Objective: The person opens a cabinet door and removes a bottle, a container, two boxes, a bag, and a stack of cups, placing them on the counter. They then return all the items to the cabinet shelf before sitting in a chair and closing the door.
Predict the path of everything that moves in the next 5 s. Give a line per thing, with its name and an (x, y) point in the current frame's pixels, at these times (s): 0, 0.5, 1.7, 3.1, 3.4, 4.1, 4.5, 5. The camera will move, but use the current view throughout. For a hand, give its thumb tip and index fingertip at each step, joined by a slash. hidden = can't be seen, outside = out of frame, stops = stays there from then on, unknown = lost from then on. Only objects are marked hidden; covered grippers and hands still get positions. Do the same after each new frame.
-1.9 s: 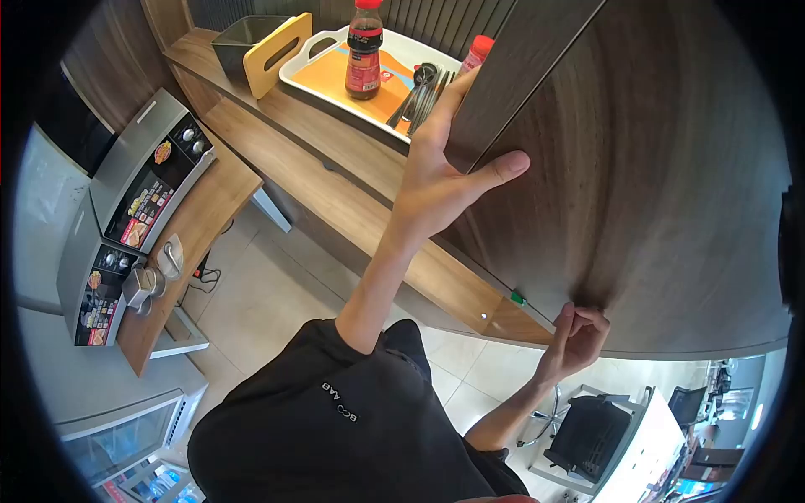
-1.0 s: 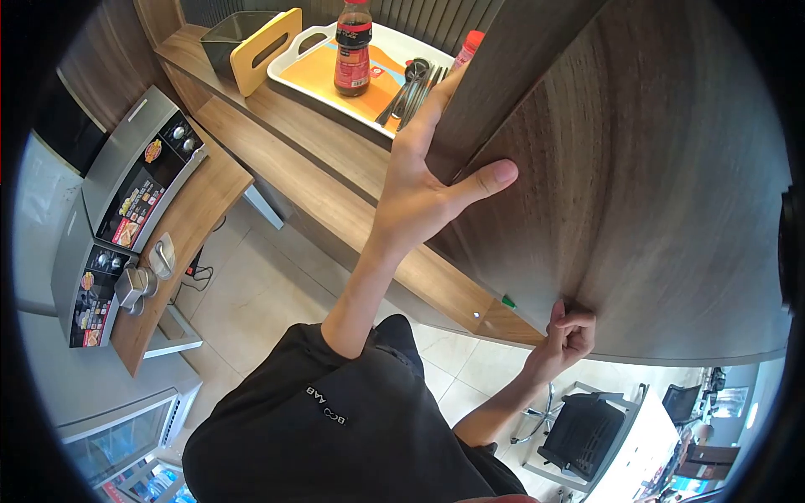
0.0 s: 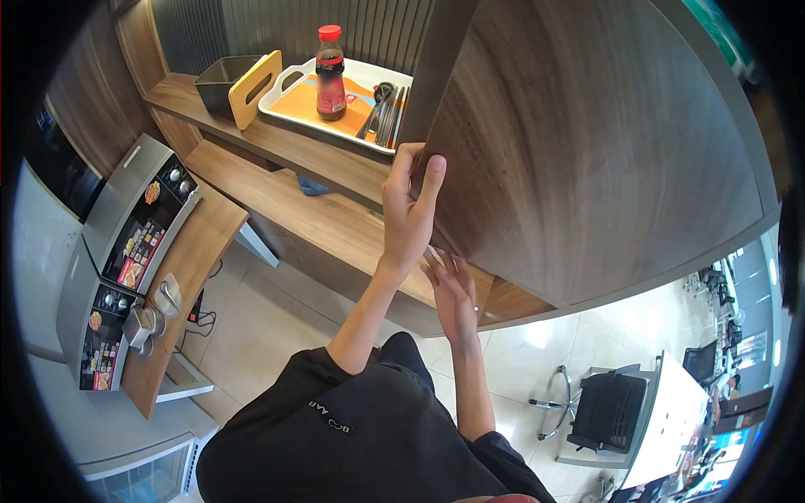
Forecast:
dark wooden cabinet door: (566, 151) (570, 160) (586, 249) (616, 361) (630, 406) (665, 434) (674, 439) (662, 444)
left hand: (440, 156)/(440, 154) (431, 181)/(430, 165) (426, 332)/(412, 309) (453, 443)/(430, 423) (479, 475)/(458, 469) (516, 497)/outside (522, 497)/outside outside
right hand: (441, 268)/(446, 247) (449, 275)/(445, 267) (466, 321)/(452, 308) unknown

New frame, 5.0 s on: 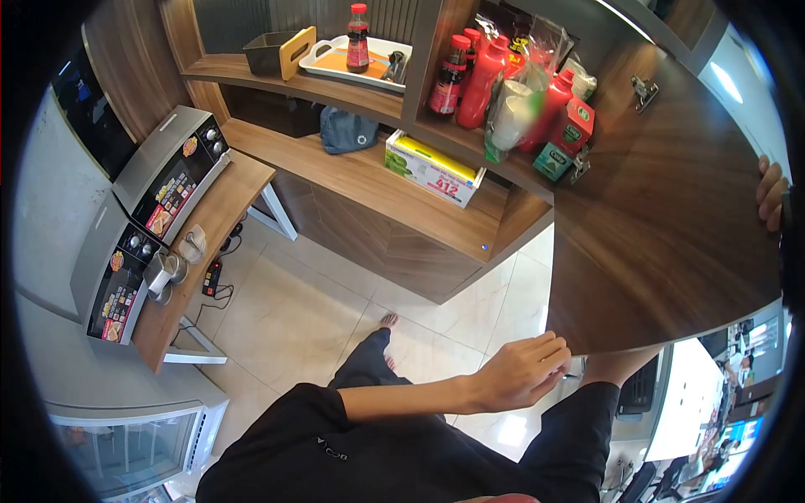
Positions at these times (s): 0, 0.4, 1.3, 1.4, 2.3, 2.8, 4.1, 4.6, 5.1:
large red chili sauce bottle: (482, 83) (482, 83) (482, 83) (482, 83) (493, 82) (477, 122) (224, 219) (202, 202) (206, 206)
left hand: (559, 372)/(558, 368) (565, 339)/(563, 314) (478, 105)/(463, 70) (482, 102)/(466, 65) (474, 121)/(460, 80) (465, 135)/(449, 92) (228, 225)/(205, 214) (205, 204)/(187, 200) (208, 209)/(189, 209)
right hand: (629, 266)/(610, 278) (604, 284)/(595, 289) (458, 183)/(464, 178) (472, 117)/(483, 109) (469, 65)/(498, 55) (432, 102)/(474, 77) (211, 222)/(209, 201) (194, 204)/(191, 187) (202, 206)/(206, 181)

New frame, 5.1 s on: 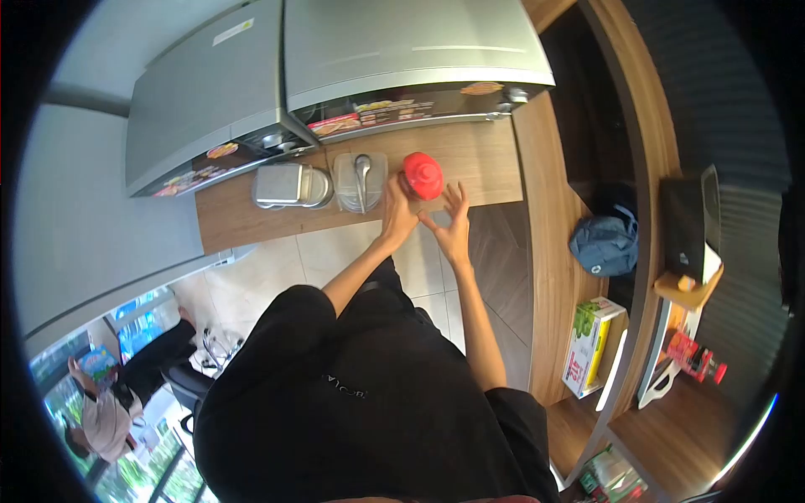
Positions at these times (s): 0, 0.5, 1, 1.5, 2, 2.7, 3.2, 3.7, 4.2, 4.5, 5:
red-capped soy sauce bottle: (640, 447) (640, 447) (640, 447) (640, 447) (636, 454) (575, 468) (507, 365) (471, 217) (467, 186) stops
left hand: (424, 203)/(399, 173) (479, 310)/(482, 297) (543, 447)/(555, 444) (605, 471)/(625, 456) (606, 467)/(624, 459) (562, 475)/(580, 475) (493, 374)/(506, 362) (480, 234)/(464, 206) (479, 195)/(454, 169) (480, 231)/(468, 201) (519, 374)/(517, 369)
right hand: (423, 213)/(459, 183) (510, 343)/(514, 335) (526, 446)/(533, 443) (616, 452)/(624, 455) (614, 453)/(627, 454) (558, 460)/(573, 464) (487, 373)/(508, 363) (461, 231)/(469, 217) (460, 195)/(470, 184) (465, 232)/(480, 219) (466, 335)/(472, 329)

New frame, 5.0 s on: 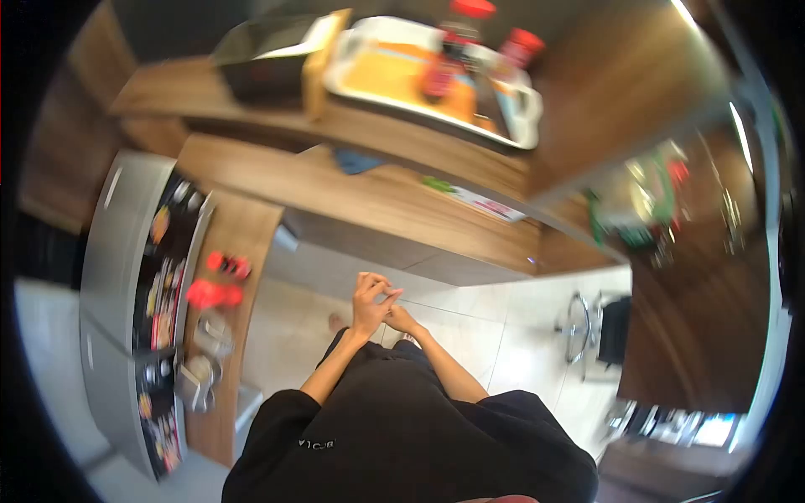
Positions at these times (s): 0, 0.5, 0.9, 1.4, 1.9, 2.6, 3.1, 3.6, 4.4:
red-capped soy sauce bottle: (641, 142) (641, 142) (641, 142) (622, 153) (629, 168) (631, 213) (544, 276) (313, 273) (240, 231)
left hand: (401, 293)/(391, 294) (551, 292)/(554, 274) (604, 198)/(589, 157) (591, 176)/(570, 143) (602, 186)/(582, 151) (600, 222)/(587, 199) (519, 292)/(505, 266) (332, 299)/(310, 288) (279, 285)/(275, 283)
right hand: (377, 315)/(378, 306) (543, 285)/(546, 279) (584, 208)/(595, 193) (571, 161)/(593, 142) (581, 167)/(606, 154) (585, 217)/(608, 200) (503, 286)/(528, 254) (324, 297)/(328, 269) (247, 250)/(250, 228)

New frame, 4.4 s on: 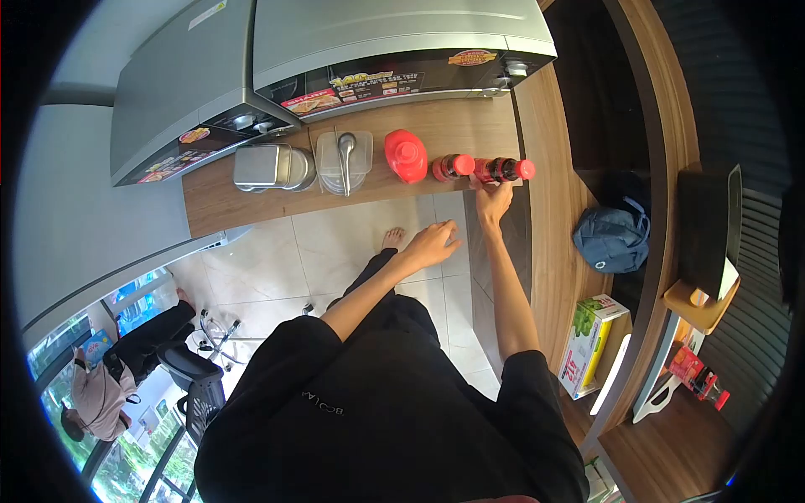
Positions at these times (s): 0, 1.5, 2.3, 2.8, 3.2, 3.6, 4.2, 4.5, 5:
plastic bag of paper cups: (605, 481) (605, 481) (591, 489) (521, 473) (494, 362) (539, 268) (576, 250) stops
left hand: (459, 243)/(455, 231) (558, 493)/(586, 491) (583, 492)/(612, 477) (506, 476)/(533, 467) (469, 371)/(478, 348) (522, 279)/(527, 244) (558, 242)/(570, 218) (527, 272)/(535, 250) (472, 421)/(477, 413)
right hand: (472, 175)/(499, 169) (565, 489)/(567, 497) (567, 497)/(575, 500) (500, 478)/(520, 474) (482, 374)/(507, 365) (532, 282)/(555, 269) (556, 270)/(580, 276) (525, 301)/(540, 305) (456, 387)/(466, 379)

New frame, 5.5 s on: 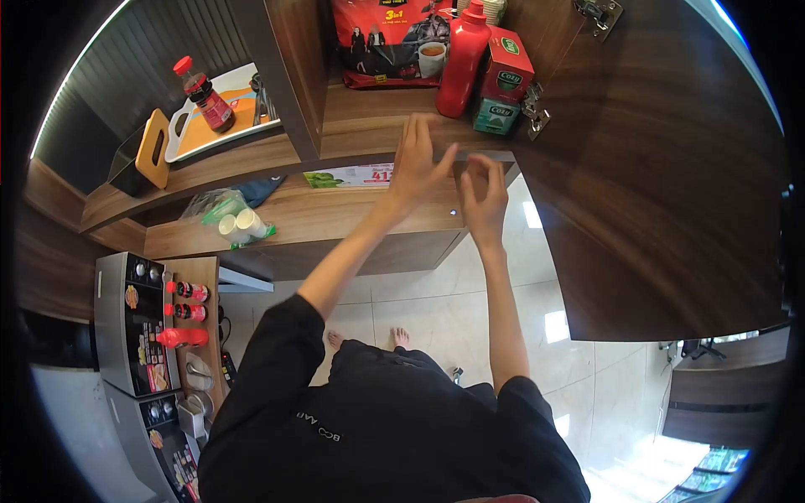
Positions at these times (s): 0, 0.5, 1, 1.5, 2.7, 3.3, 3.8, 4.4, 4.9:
large red chili sauce bottle: (462, 60) (463, 57) (452, 65) (425, 98) (268, 204) (285, 208) stops
stacked red and green tea boxes: (503, 86) (503, 86) (503, 86) (503, 86) (503, 86) (503, 86) (503, 86) (499, 83) (473, 75)
left hand: (457, 147)/(438, 121) (466, 113)/(441, 78) (443, 124)/(435, 87) (417, 155)/(397, 116) (266, 217)/(256, 199) (271, 219)/(263, 204) (335, 249)/(329, 236) (485, 139)/(467, 90) (476, 122)/(449, 91)
right hand: (465, 175)/(475, 154) (452, 111)/(473, 95) (445, 112)/(474, 94) (408, 138)/(432, 107) (275, 223)/(277, 203) (293, 226)/(295, 203) (375, 234)/(387, 223) (476, 148)/(489, 117) (464, 152)/(475, 121)

